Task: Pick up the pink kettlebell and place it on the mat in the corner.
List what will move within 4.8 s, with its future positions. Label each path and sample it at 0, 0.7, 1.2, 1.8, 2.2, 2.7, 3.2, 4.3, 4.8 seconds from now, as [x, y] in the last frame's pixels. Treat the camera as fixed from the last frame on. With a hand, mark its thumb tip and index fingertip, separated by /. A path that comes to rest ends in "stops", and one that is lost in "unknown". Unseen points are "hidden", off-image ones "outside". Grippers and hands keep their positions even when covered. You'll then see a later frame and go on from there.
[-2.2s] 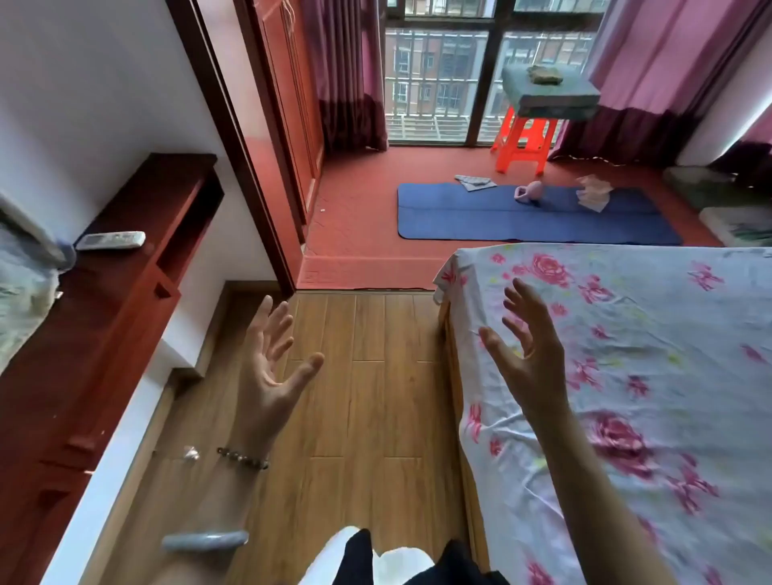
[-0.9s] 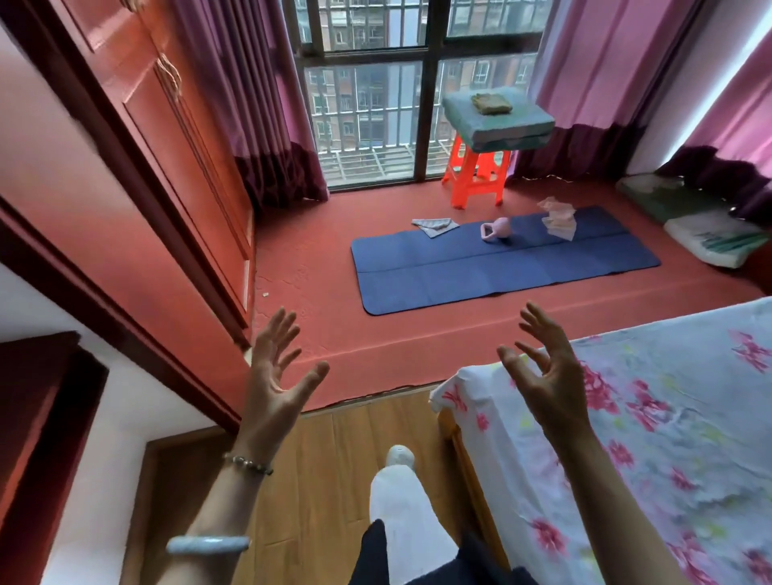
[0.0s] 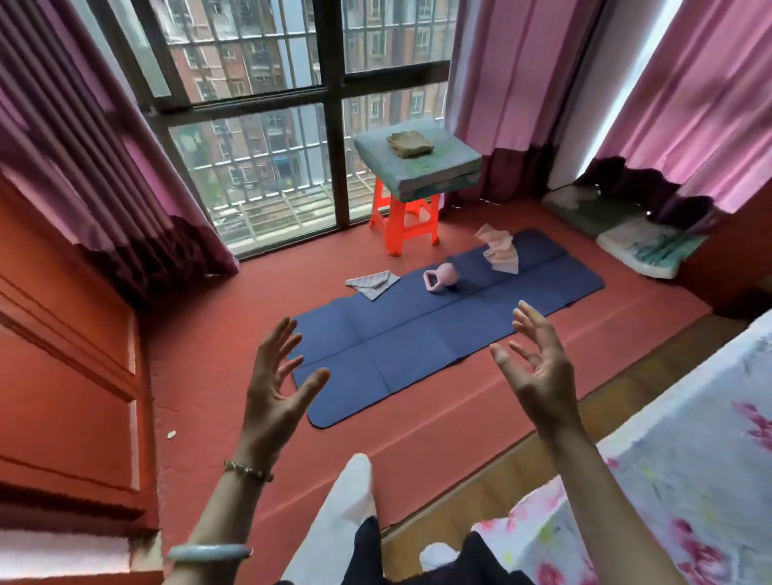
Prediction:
left hand: [328, 372]/[293, 314] [422, 207]/[412, 177] [508, 170]/[488, 151] [522, 148]/[498, 139] [512, 139]/[490, 130] [471, 200]/[455, 189] [435, 268]/[426, 264] [437, 275]/[438, 282] [440, 275]/[441, 285]
right hand: [492, 347]/[514, 303] [522, 219]/[548, 203] [598, 171]/[609, 158] [584, 146]/[591, 133] [561, 133]/[564, 117] [496, 194]/[492, 180] [454, 256]/[449, 247] [457, 265]/[454, 271] [459, 272]/[460, 276]

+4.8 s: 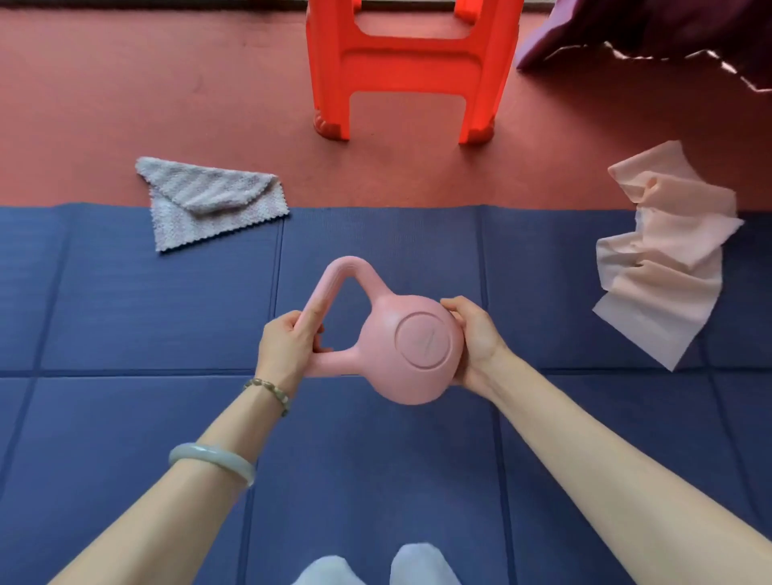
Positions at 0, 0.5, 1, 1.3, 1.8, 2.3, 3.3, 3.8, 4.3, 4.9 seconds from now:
pink kettlebell: [396, 344] hidden hidden hidden hidden hidden hidden hidden outside outside

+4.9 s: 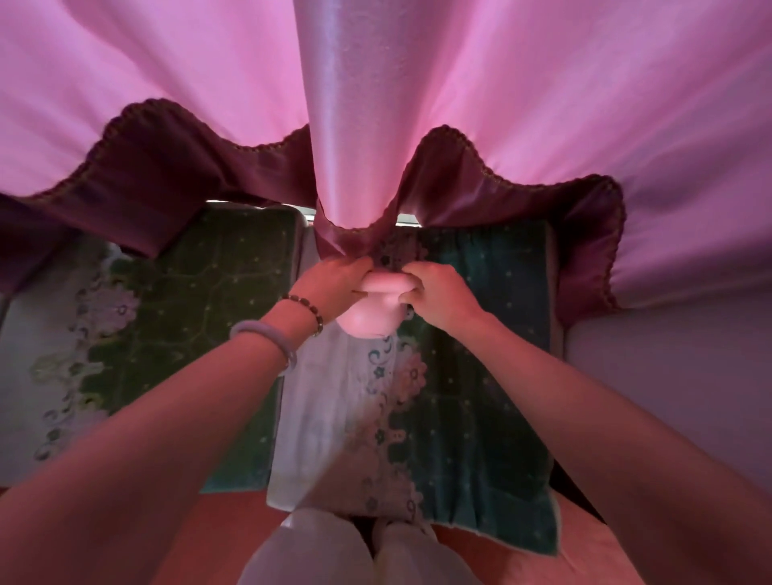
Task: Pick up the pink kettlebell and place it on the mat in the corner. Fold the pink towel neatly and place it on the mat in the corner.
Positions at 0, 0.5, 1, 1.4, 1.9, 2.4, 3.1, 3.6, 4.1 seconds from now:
left hand: [363, 291]/[362, 274] [312, 314]/[324, 238] unknown
right hand: [405, 297]/[402, 285] [458, 329]/[458, 246] unknown

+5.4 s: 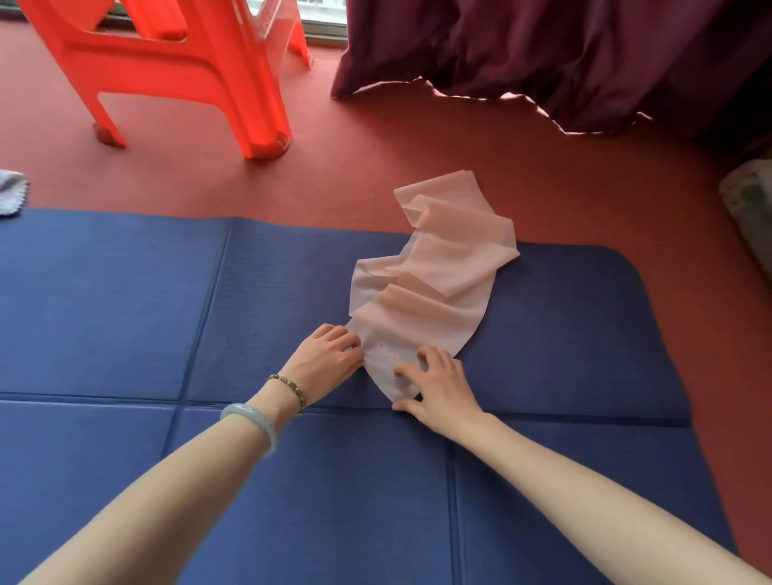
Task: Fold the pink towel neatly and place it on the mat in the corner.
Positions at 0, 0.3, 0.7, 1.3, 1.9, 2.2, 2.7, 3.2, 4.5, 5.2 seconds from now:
thin pink towel strip: [432, 280] [429, 287] [423, 369] [430, 340] [428, 330] [433, 330] [427, 382] [428, 352] [437, 341] [434, 340]
left hand: [361, 356]/[352, 362] [357, 398]/[354, 403] [338, 558]/[358, 553] [369, 506]/[391, 457] [360, 467]/[376, 477] [366, 463]/[380, 472] [366, 577]/[374, 573] [382, 411]/[383, 383] [367, 489]/[365, 490] [374, 391]/[376, 376]
right hand: [396, 399]/[398, 368] [421, 398]/[415, 404] [429, 553]/[417, 563] [478, 405]/[453, 380] [509, 275]/[518, 259] [409, 504]/[418, 421] outside [449, 418]/[451, 407] [444, 516]/[440, 513] [465, 408]/[467, 388]

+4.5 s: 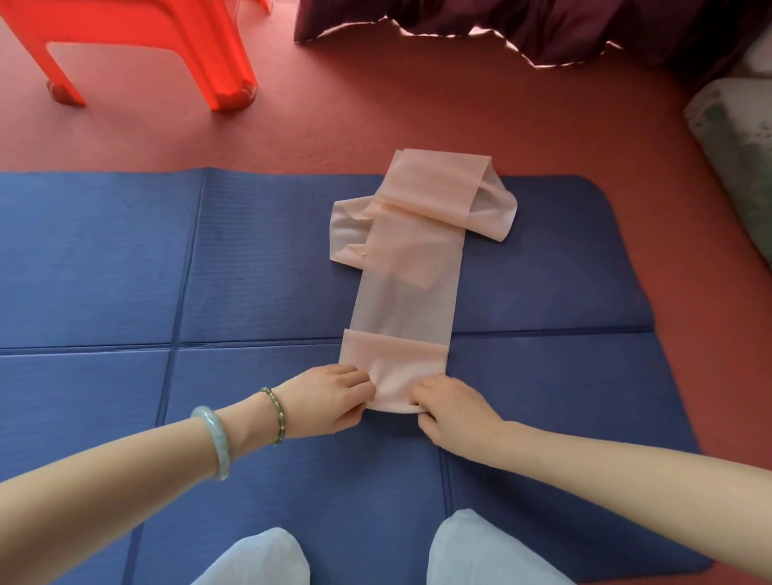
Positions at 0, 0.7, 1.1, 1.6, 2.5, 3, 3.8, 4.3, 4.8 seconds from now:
thin pink towel strip: [416, 271] [416, 276] [416, 270] [409, 309] [411, 276] [397, 325] [398, 287] [385, 324] [391, 295]
left hand: [357, 400]/[356, 402] [359, 318]/[360, 306] [356, 423]/[362, 390] [345, 469]/[343, 470] [356, 437]/[362, 395] [346, 504]/[346, 507] [352, 459]/[359, 413] [349, 504]/[350, 503] [351, 340]/[342, 306]
right hand: [429, 418]/[426, 416] [445, 328]/[447, 312] [410, 427]/[415, 392] [415, 488]/[412, 491] [416, 450]/[420, 405] [420, 506]/[417, 512] [404, 446]/[404, 407] [422, 505]/[415, 501] [424, 336]/[415, 314]

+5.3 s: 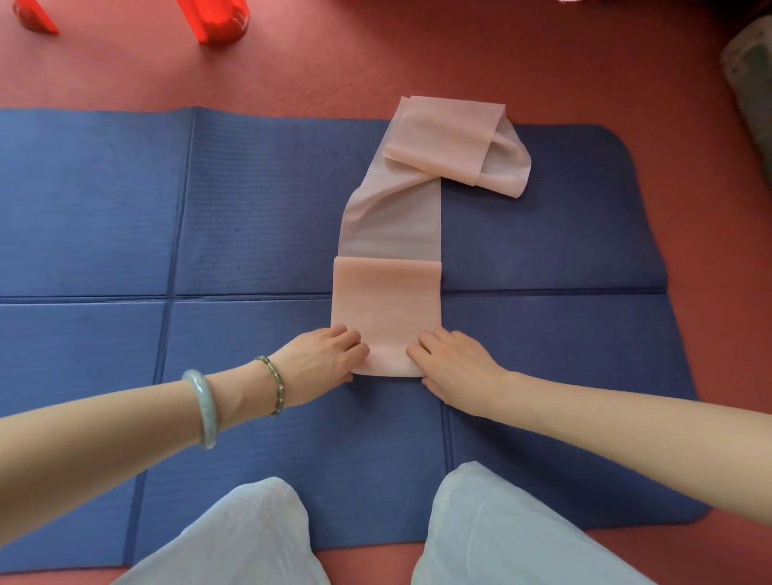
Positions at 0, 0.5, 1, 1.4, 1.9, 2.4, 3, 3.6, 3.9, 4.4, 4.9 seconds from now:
thin pink towel strip: [396, 239] [404, 288] [405, 249] [408, 247] [407, 301] [418, 291] [421, 274] [426, 309] [424, 303] stops
left hand: [335, 389]/[344, 364] [330, 453]/[338, 449] [355, 269]/[354, 256] [347, 402]/[353, 350] [334, 460]/[339, 453] [361, 330]/[369, 310] [355, 397]/[350, 392] [371, 358]/[379, 330] [361, 424]/[379, 362] [358, 417]/[353, 408] [370, 346]/[371, 287]
right hand: [448, 400]/[435, 372] [437, 439]/[428, 442] [434, 271]/[427, 263] [420, 385]/[414, 345] [413, 465]/[419, 472] [446, 337]/[436, 329] [449, 419]/[444, 402] [458, 373]/[441, 373] [429, 380]/[428, 355] [426, 440]/[430, 436] [465, 317]/[456, 287]

